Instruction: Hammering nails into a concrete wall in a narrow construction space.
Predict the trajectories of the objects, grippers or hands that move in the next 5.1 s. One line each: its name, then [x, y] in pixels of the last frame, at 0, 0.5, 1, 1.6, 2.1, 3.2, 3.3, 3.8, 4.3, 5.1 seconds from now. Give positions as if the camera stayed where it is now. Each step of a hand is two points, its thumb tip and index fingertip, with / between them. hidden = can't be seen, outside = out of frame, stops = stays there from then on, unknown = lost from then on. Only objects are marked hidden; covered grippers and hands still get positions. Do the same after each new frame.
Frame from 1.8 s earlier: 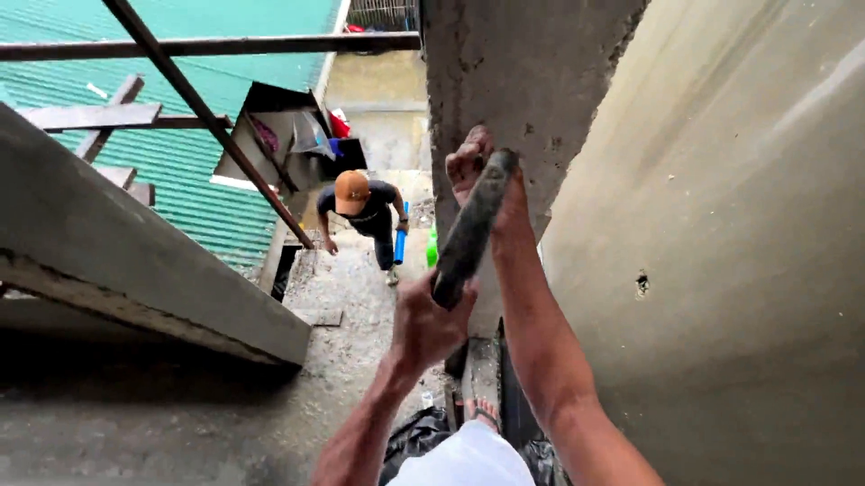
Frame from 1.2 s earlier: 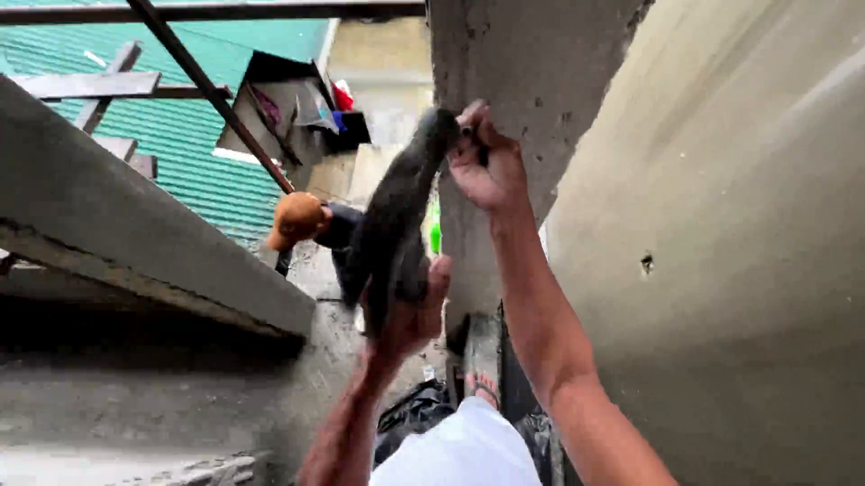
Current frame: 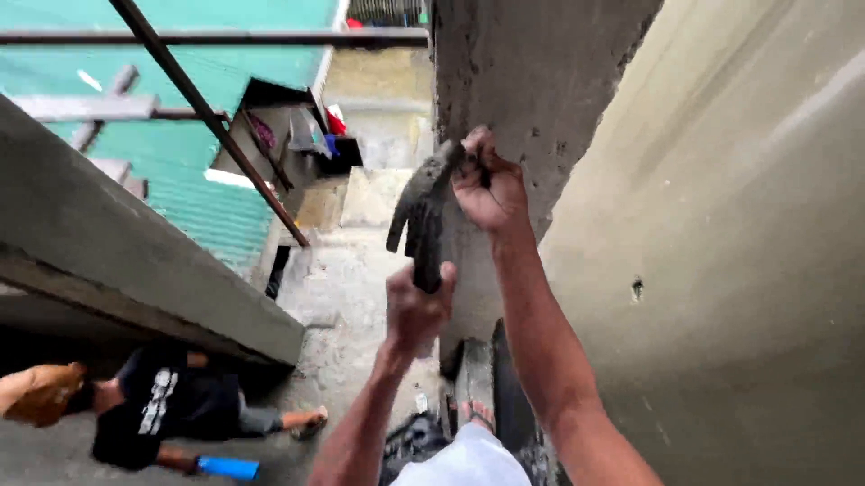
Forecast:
claw hammer: [426, 216] [445, 211] [384, 356] [412, 236] [339, 392] [274, 401] [425, 201] [367, 273] [382, 387] [365, 305]
metal concrete nail: [476, 168] [472, 167] [469, 167] [472, 153] [473, 152] [469, 145] [467, 145] [478, 222] [502, 370] [583, 129]
left hand: [445, 263]/[440, 302] [462, 262]/[452, 291] [455, 265]/[449, 298] [455, 246]/[442, 259] [433, 273]/[418, 307] [403, 278]/[389, 304] [447, 255]/[442, 284] [413, 311]/[404, 343] [397, 404]/[392, 424] [385, 355]/[378, 371]
right hand: [489, 140]/[485, 133] [486, 141]/[483, 134] [483, 150]/[479, 145] [487, 138]/[485, 132] [488, 136]/[489, 132] [480, 132]/[480, 126] [482, 130]/[479, 126] [484, 205]/[484, 200] [494, 374]/[488, 372] [542, 125]/[524, 143]

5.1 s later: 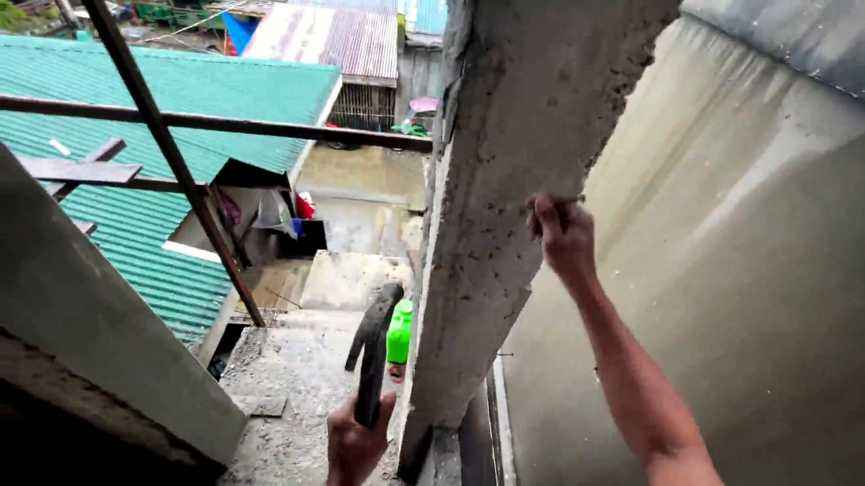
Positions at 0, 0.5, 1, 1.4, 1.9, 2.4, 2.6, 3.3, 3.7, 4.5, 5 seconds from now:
claw hammer: [374, 348] [423, 275] [480, 215] [495, 289] [467, 306] [430, 294] [463, 199] [476, 207] [456, 199] [451, 191] [442, 206]
metal concrete nail: [570, 201] [497, 160] hidden hidden hidden hidden hidden hidden hidden hidden [496, 166]
left hand: [392, 397]/[382, 415] [415, 331]/[403, 341] [449, 267]/[428, 270] [458, 295]/[438, 285] [458, 291]/[434, 268] [435, 275]/[418, 279] [449, 249]/[427, 260] [459, 259]/[431, 265] [438, 255]/[421, 272] [442, 249]/[427, 255] [429, 270]/[422, 285]
right hand: [541, 196]/[526, 209] [505, 152]/[497, 157] [496, 156]/[492, 156] [494, 151]/[487, 158] [506, 175]/[508, 174] [509, 164]/[503, 171] [510, 164]/[501, 169] [491, 154]/[484, 165] [516, 162]/[516, 166] [518, 162]/[526, 169] [506, 159]/[499, 168]

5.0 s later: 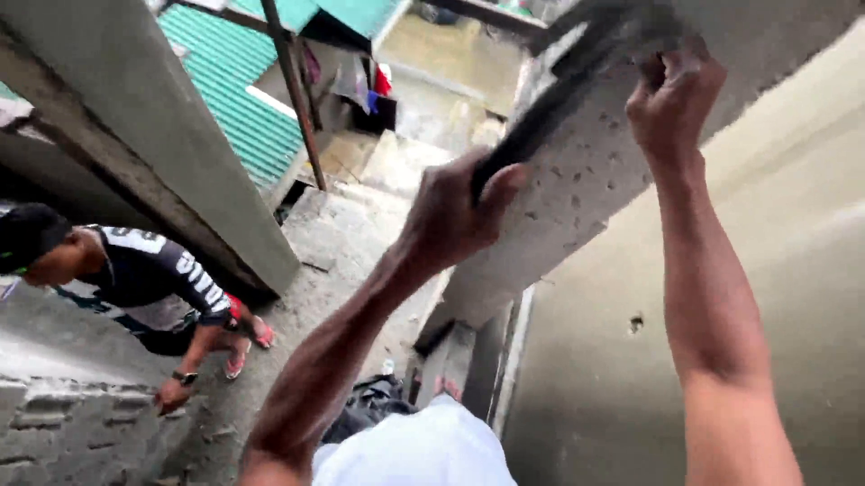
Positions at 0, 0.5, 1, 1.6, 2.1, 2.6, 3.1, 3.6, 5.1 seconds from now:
claw hammer: [561, 94] [481, 192] [645, 210] [538, 325] [532, 319] [489, 212] [595, 199] [621, 173] [469, 205]
metal concrete nail: [635, 62] [690, 95] [679, 88] [665, 80] [661, 74] hidden hidden hidden hidden
left hand: [520, 172]/[502, 188] [480, 246]/[470, 242] [572, 226]/[569, 225] [610, 213]/[576, 223] [614, 194]/[580, 221] [536, 211]/[534, 214] [565, 189]/[532, 224] [554, 163]/[516, 197] [470, 246]/[454, 257]
right hand: [654, 55]/[639, 66] [701, 85]/[676, 96] [686, 73]/[675, 73] [693, 75]/[668, 76] [683, 70]/[664, 68] [677, 95]/[677, 115] [678, 77]/[656, 78] [683, 73]/[666, 78] [658, 115]/[647, 125]

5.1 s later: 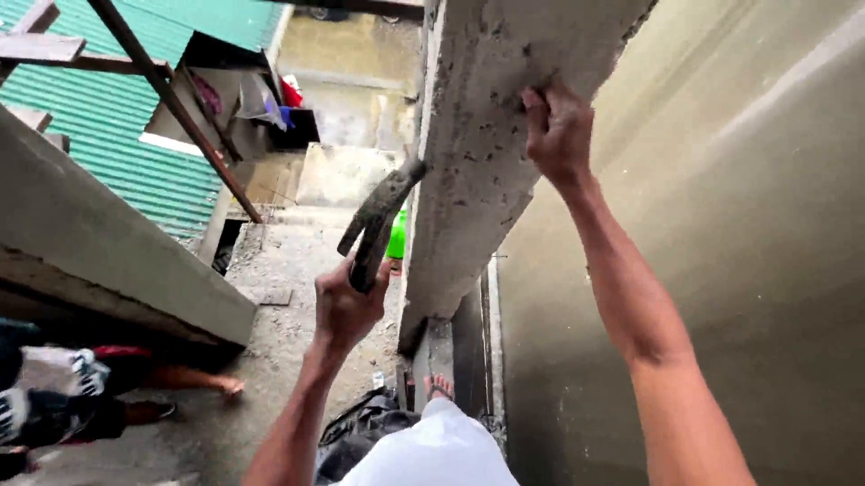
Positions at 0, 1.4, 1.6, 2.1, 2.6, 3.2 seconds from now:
claw hammer: [378, 223] [472, 299] [527, 132] [524, 135] [529, 127] [539, 159]
left hand: [391, 265]/[379, 280] [501, 200]/[479, 213] [472, 188]/[460, 186] [469, 198]/[459, 197] [473, 193]/[465, 193] [481, 208]/[478, 208]
right hand: [533, 88]/[528, 100] [593, 71]/[570, 61] [595, 72]/[582, 54] [587, 84]/[581, 57] [586, 78]/[568, 68] [585, 81]/[578, 85]

